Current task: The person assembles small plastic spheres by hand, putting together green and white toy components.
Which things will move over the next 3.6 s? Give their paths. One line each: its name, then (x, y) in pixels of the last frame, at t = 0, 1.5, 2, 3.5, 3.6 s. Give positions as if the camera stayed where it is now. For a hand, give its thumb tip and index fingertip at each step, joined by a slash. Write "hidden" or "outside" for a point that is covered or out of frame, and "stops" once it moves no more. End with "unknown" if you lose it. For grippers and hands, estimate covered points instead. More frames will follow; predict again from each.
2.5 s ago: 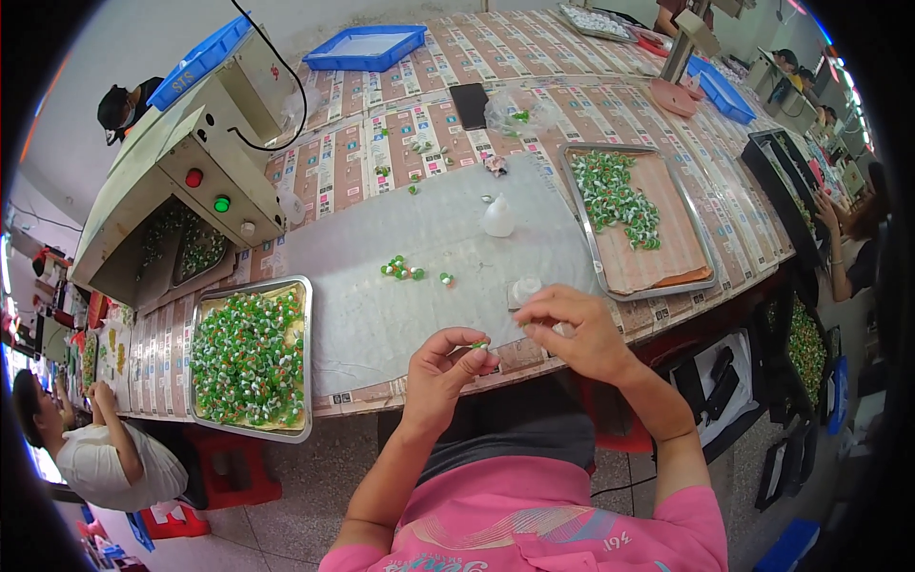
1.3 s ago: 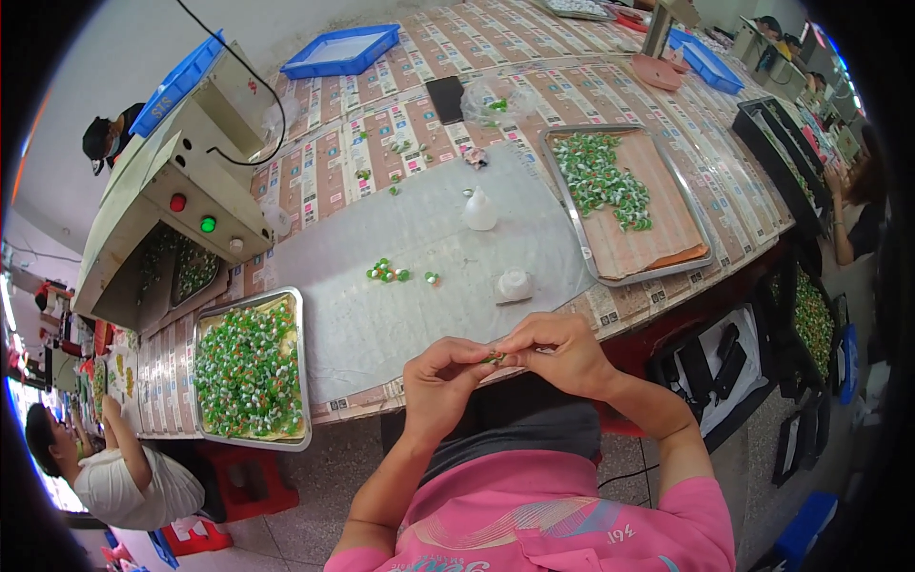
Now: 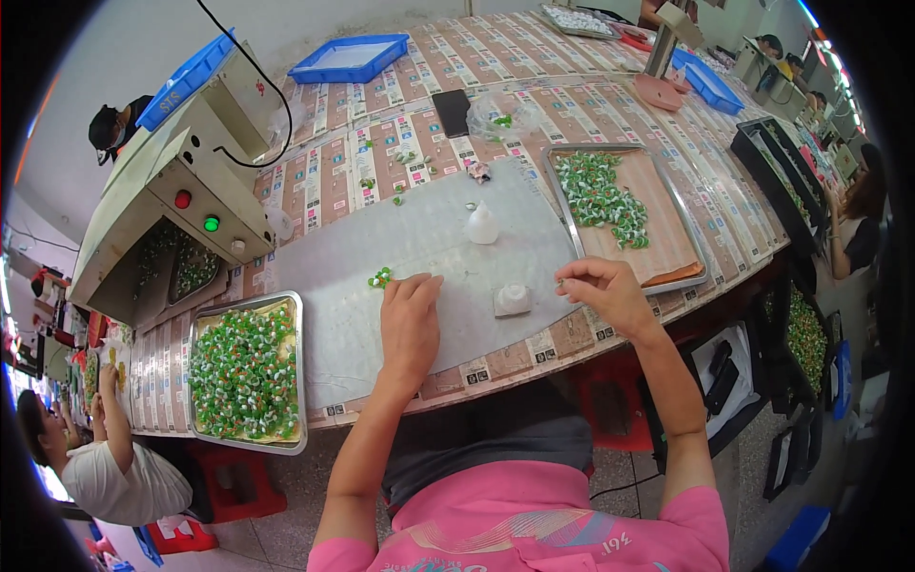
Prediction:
small green toy cap: (560, 283) (501, 351) (500, 356) hidden hidden
left hand: (429, 297)/(438, 284) (488, 355)/(489, 341) (490, 363)/(494, 349) (363, 308)/(363, 285) (367, 300)/(368, 277)
right hand: (569, 284)/(560, 276) (516, 351)/(506, 338) (508, 358)/(503, 346) (595, 288)/(589, 278) (591, 295)/(584, 286)

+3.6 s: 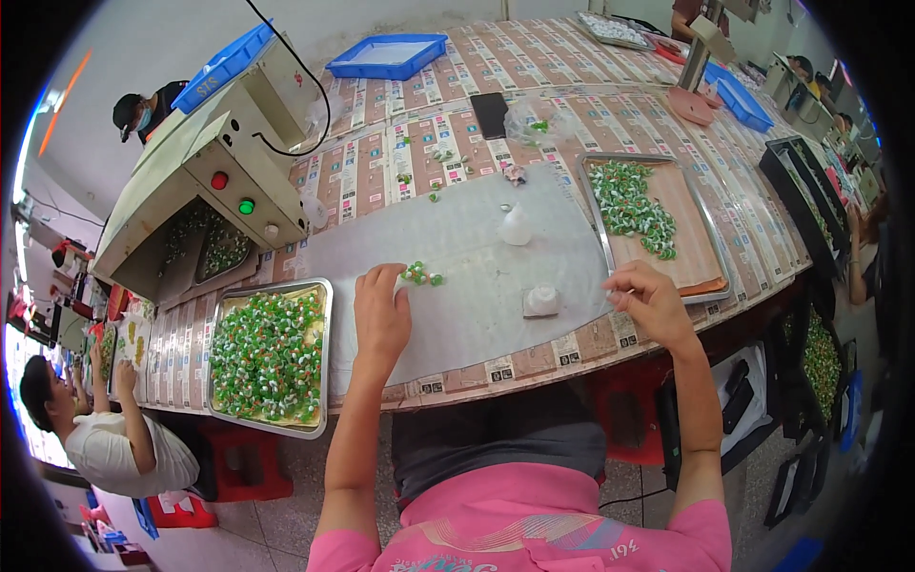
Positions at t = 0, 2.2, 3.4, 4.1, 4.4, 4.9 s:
green and white toy sphere piece: hidden (467, 372) (471, 368) (494, 369) (496, 373) (507, 377)
small green toy cap: (609, 292) (547, 296) (525, 314) (503, 367) (503, 372) (511, 376)
left hand: (400, 289)/(403, 268) (467, 376)/(469, 365) (470, 375)/(472, 360) (489, 378)/(490, 364) (494, 381)/(493, 367) (506, 384)/(504, 375)
right hand: (615, 298)/(609, 289) (555, 300)/(548, 288) (537, 320)/(527, 308) (512, 374)/(504, 361) (516, 377)/(508, 365) (527, 373)/(514, 370)

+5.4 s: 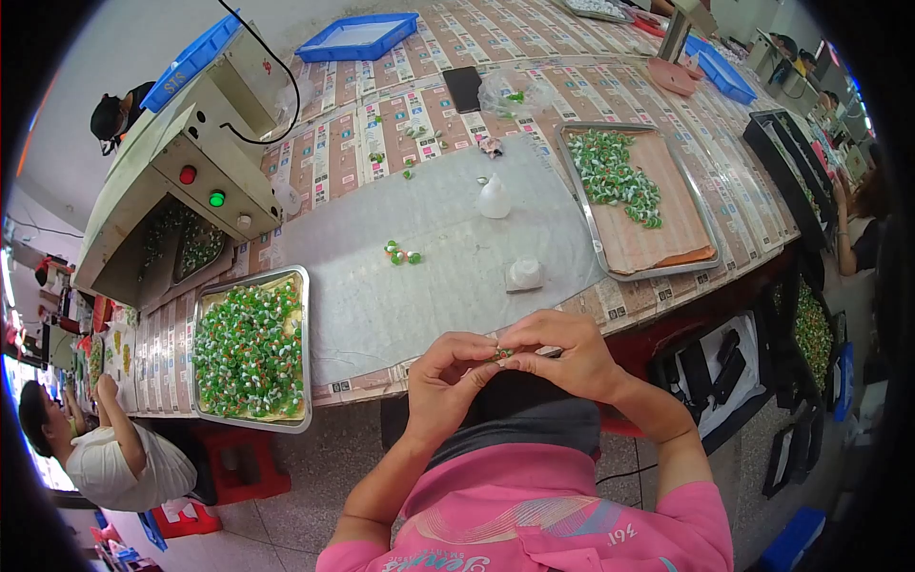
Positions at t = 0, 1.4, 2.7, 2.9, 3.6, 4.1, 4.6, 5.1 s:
green and white toy sphere piece: (502, 353) (504, 358) (489, 366) (487, 365) (481, 345) (478, 350) hidden hidden
small green toy cap: (506, 352) (512, 357) (494, 361) (492, 357) (484, 342) (485, 347) hidden hidden
left hand: (494, 368)/(491, 354) (491, 363)/(497, 352) (475, 365)/(486, 362) (483, 370)/(486, 366) (472, 352)/(477, 343) (477, 362)/(475, 346) (235, 352)/(224, 340) (368, 277)/(364, 246)
right hand: (513, 361)/(507, 344) (522, 361)/(508, 350) (498, 367)/(492, 351) (493, 358)/(494, 346) (513, 340)/(504, 327) (497, 354)/(492, 337) (614, 248)/(612, 235) (657, 208)/(648, 181)

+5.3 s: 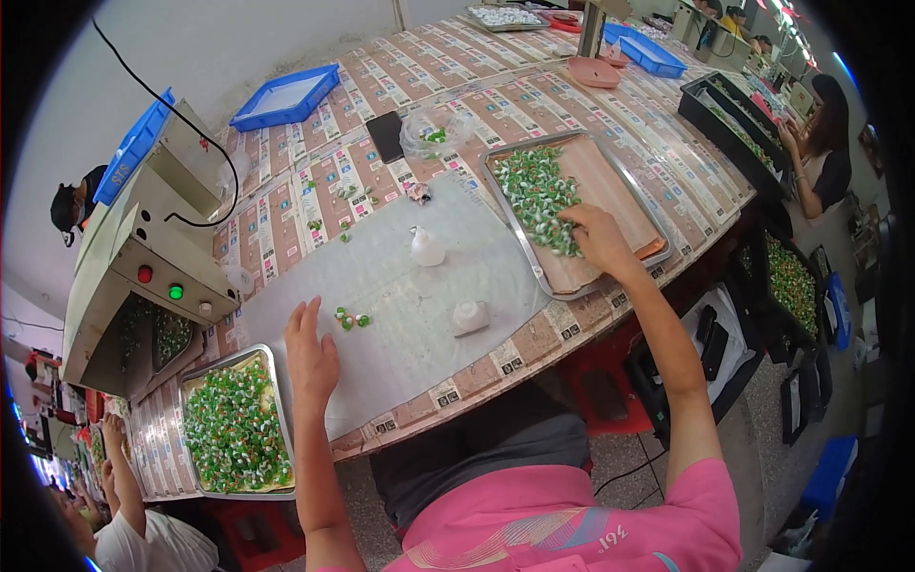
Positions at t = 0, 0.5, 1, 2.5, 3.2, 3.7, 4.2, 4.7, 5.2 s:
green and white toy sphere piece: hidden hidden (343, 344) (401, 399) (429, 393) (435, 397) (448, 398) hidden hidden
small green toy cap: hidden (561, 250) (508, 314) (447, 319) (435, 392) (443, 395) (453, 394) hidden hidden
left hand: (323, 337)/(318, 304) (338, 342)/(336, 311) (348, 349)/(351, 338) (392, 402)/(403, 390) (424, 400)/(429, 385) (434, 402)/(437, 387) (446, 403)/(445, 390) (278, 418)/(271, 409) (274, 411)/(264, 400)
right hand: (578, 232)/(564, 212) (563, 258)/(555, 238) (516, 322)/(504, 300) (459, 322)/(448, 313) (448, 395)/(440, 380) (454, 397)/(447, 386) (468, 394)/(456, 389) (546, 271)/(538, 257) (542, 269)/(533, 256)

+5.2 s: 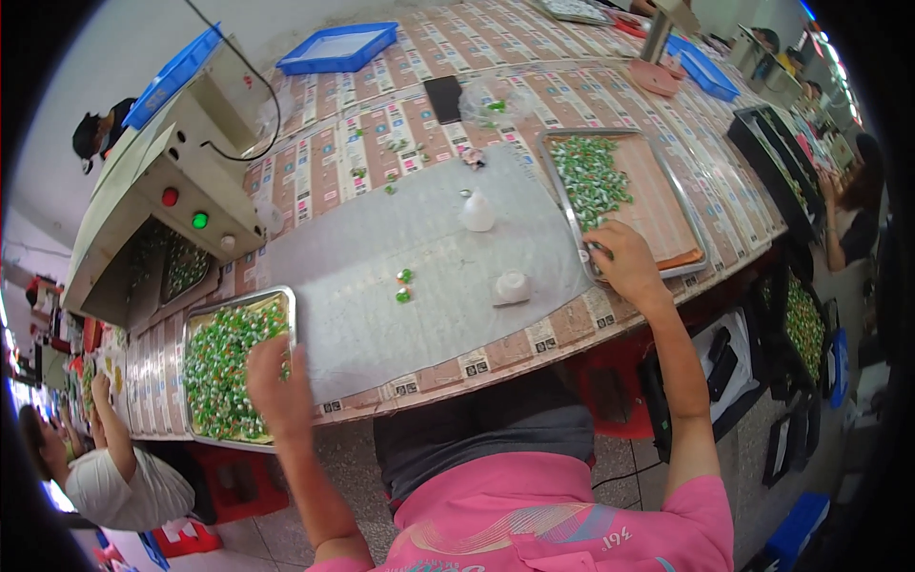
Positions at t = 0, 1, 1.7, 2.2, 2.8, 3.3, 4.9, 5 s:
green and white toy sphere piece: (405, 276) hidden (467, 360) (480, 360) (488, 366) (497, 375) hidden hidden
small green toy cap: hidden (542, 287) (514, 288) (494, 358) (495, 365) (503, 373) hidden hidden
left hand: (296, 354)/(287, 341) (430, 353)/(433, 335) (461, 370)/(459, 350) (474, 369)/(473, 353) (482, 373)/(483, 358) (490, 381)/(493, 368) (378, 341)/(376, 321) (403, 319)/(403, 299)
right hand: (597, 254)/(590, 240) (549, 294)/(541, 277) (527, 295)/(517, 282) (505, 365)/(499, 351) (506, 371)/(500, 357) (512, 373)/(506, 363) (610, 259)/(607, 249) (617, 261)/(614, 251)

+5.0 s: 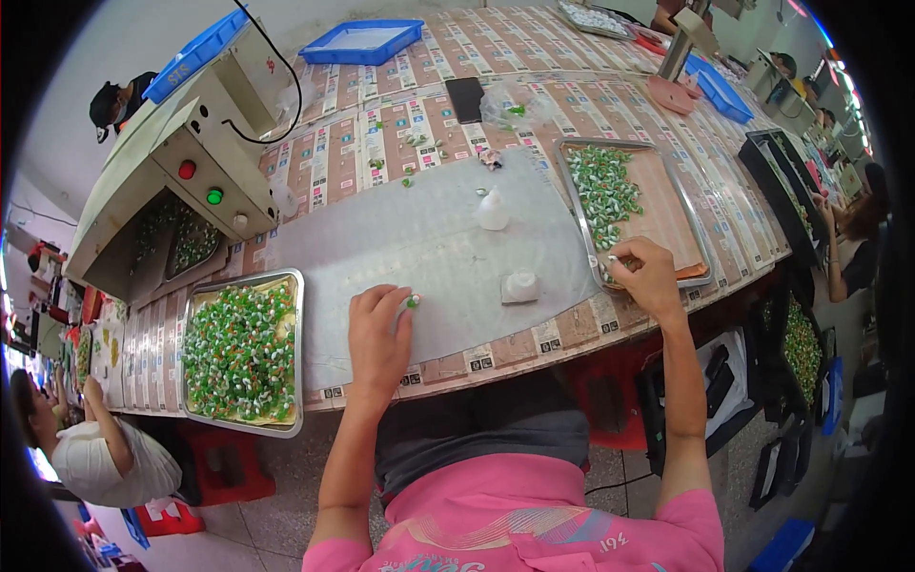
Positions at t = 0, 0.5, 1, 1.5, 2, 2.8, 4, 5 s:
green and white toy sphere piece: (412, 302) (434, 334) (439, 356) (457, 360) (476, 356) (494, 373) (451, 504) (426, 512)
small green toy cap: (612, 259) (569, 274) (529, 286) (510, 284) (492, 353) (500, 370) (456, 513) (436, 518)
left hand: (406, 311)/(407, 292) (435, 340)/(436, 328) (438, 362)/(437, 345) (454, 367)/(455, 352) (472, 365)/(470, 351) (490, 378)/(489, 367) (448, 516)/(439, 508) (426, 528)/(422, 510)
right hand: (617, 264)/(614, 254) (575, 279)/(565, 264) (537, 293)/(528, 277) (523, 289)/(514, 279) (505, 359)/(497, 344) (511, 369)/(501, 363) (467, 516)/(458, 515) (445, 532)/(431, 512)

